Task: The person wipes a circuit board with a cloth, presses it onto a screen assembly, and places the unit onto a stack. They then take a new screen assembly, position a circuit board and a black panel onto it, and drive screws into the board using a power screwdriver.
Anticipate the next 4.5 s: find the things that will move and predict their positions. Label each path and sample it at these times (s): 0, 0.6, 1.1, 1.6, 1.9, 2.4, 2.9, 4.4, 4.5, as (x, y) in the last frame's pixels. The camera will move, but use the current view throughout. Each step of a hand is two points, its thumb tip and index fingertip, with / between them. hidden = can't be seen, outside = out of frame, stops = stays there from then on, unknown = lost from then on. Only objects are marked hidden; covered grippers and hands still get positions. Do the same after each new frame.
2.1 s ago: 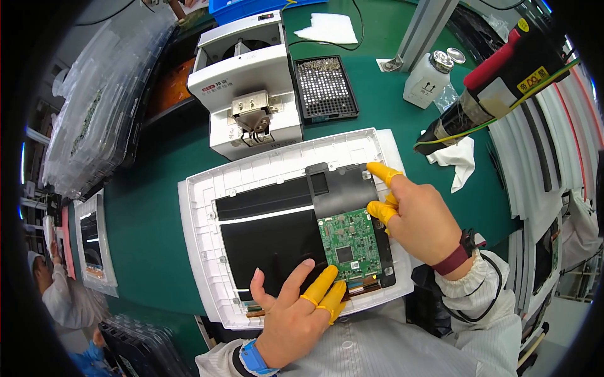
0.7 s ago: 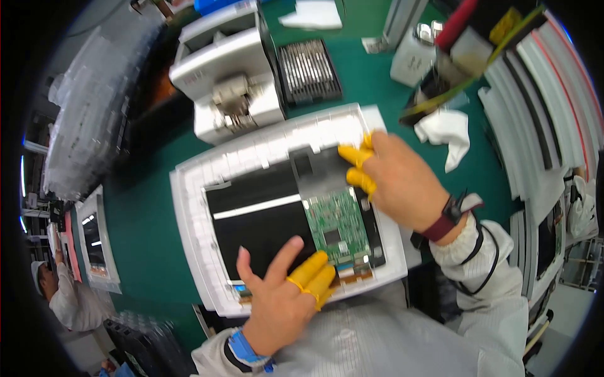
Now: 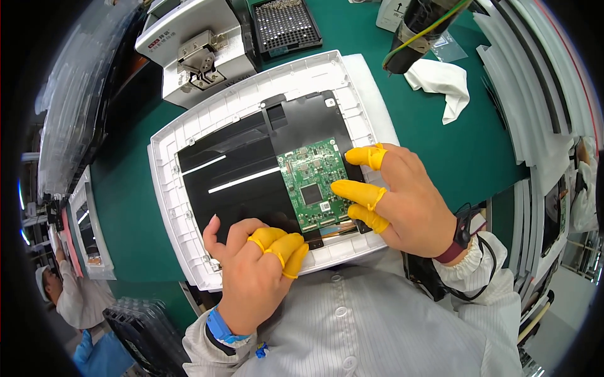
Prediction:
left hand: (295, 255)/(293, 246) (306, 257)/(298, 245) (298, 275)/(294, 269) (304, 271)/(304, 252) (306, 271)/(308, 248) (318, 266)/(320, 241) (277, 194)/(265, 162) (87, 101)/(86, 91) (87, 98)/(86, 87)
right hand: (363, 212)/(342, 189) (375, 217)/(369, 188) (383, 232)/(381, 214) (372, 212)/(369, 173) (371, 209)/(366, 166) (348, 169)/(344, 136) (338, 136)/(328, 113) (444, 185)/(443, 174) (445, 184)/(442, 174)

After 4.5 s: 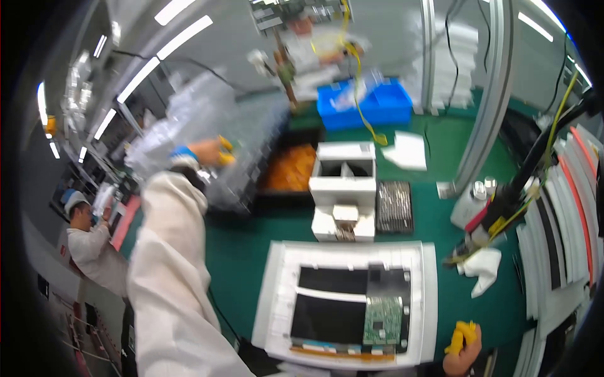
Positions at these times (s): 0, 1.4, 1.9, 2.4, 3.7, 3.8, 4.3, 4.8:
small green circuit board: hidden (370, 339) (393, 316) (399, 304) (403, 254) stops
left hand: (229, 162)/(228, 149) (372, 351)/(366, 321) (367, 335)/(377, 309) (380, 321)/(392, 291) (386, 266)/(387, 255) (387, 266)/(389, 254) (386, 266)/(389, 253) (379, 269)/(379, 263)
right hand: (459, 333)/(459, 326) (394, 341)/(393, 309) (412, 317)/(415, 292) (418, 309)/(422, 283) (423, 302)/(429, 283) (422, 302)/(429, 283) (414, 304)/(421, 285) (416, 304)/(421, 286)

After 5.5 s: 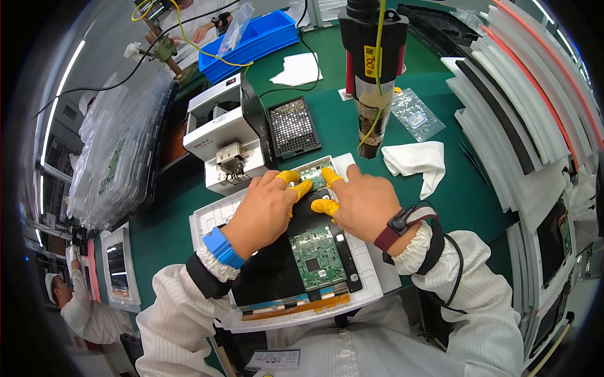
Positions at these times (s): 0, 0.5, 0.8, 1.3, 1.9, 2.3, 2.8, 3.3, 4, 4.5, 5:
black and red power screwdriver: (374, 64) (374, 64) (374, 64) (374, 64) (375, 38) (341, 41) (331, 47) (324, 52) (379, 70) (373, 76) (363, 76)
left hand: (287, 209)/(293, 199) (282, 206)/(291, 194) (283, 201)/(291, 192) (245, 268)/(252, 248) (211, 307)/(197, 290) (192, 306)/(192, 291) (196, 308)/(198, 295) (198, 307)/(199, 294) (210, 303)/(204, 291) stops
right hand: (338, 208)/(341, 190) (337, 210)/(343, 193) (338, 207)/(343, 191) (387, 143)/(396, 112) (332, 60)/(324, 45) (315, 47)/(299, 45) (298, 60)/(290, 57) (294, 63)/(290, 60) (353, 80)/(311, 76) (340, 96)/(311, 83) (330, 92)/(306, 87)

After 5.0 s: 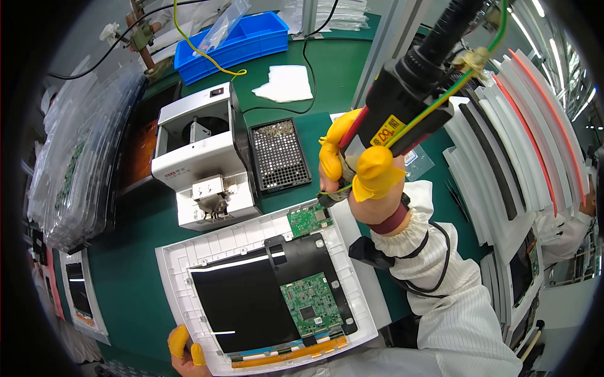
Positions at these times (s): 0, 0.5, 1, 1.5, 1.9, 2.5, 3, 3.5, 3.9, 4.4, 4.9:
black and red power screwdriver: (392, 121) (383, 114) (385, 68) (340, 69) (334, 72) (373, 61) (347, 121) (322, 133) (321, 133) (312, 126) (343, 120)
right hand: (376, 148)/(330, 124) (373, 135)/(329, 120) (387, 90)/(329, 66) (312, 91)/(303, 77) (297, 101)/(297, 86) (386, 94)/(302, 71) (337, 176)/(270, 128) (306, 188)/(262, 141) (298, 187)/(265, 144) (328, 175)/(264, 137) (407, 154)/(266, 125)

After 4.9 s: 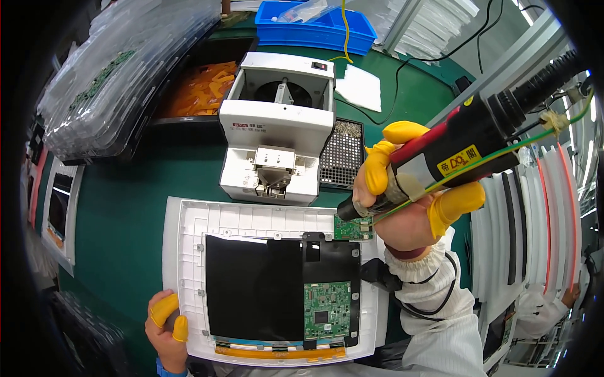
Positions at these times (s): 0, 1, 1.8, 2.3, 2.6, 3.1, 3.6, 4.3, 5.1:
black and red power screwdriver: (451, 156) (508, 123) (441, 99) (440, 98) (493, 118) (511, 199) (493, 199) (489, 202) (480, 194)
left hand: (187, 316)/(175, 302) (188, 315)/(176, 301) (179, 315)/(174, 298) (183, 313)/(172, 298) (182, 310)/(171, 296) (180, 310)/(171, 292) stops
right hand: (492, 205)/(387, 126) (537, 183)/(453, 87) (448, 111)/(399, 90) (440, 110)/(397, 93) (500, 134)/(450, 101) (522, 224)/(471, 172) (495, 227)/(446, 178) (488, 235)/(439, 182) (512, 237)/(450, 159)

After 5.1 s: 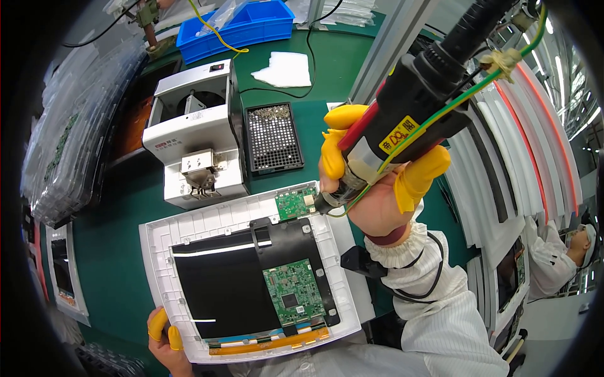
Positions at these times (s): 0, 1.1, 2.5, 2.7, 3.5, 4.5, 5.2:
black and red power screwdriver: (396, 127) (435, 70) (395, 102) (370, 93) (375, 97) (348, 45) (340, 49)
right hand: (463, 167)/(348, 103) (484, 105)/(375, 46) (452, 148)/(329, 98) (432, 130)/(319, 92) (431, 132)/(320, 101) (354, 56)/(307, 50) (336, 63)/(301, 60)

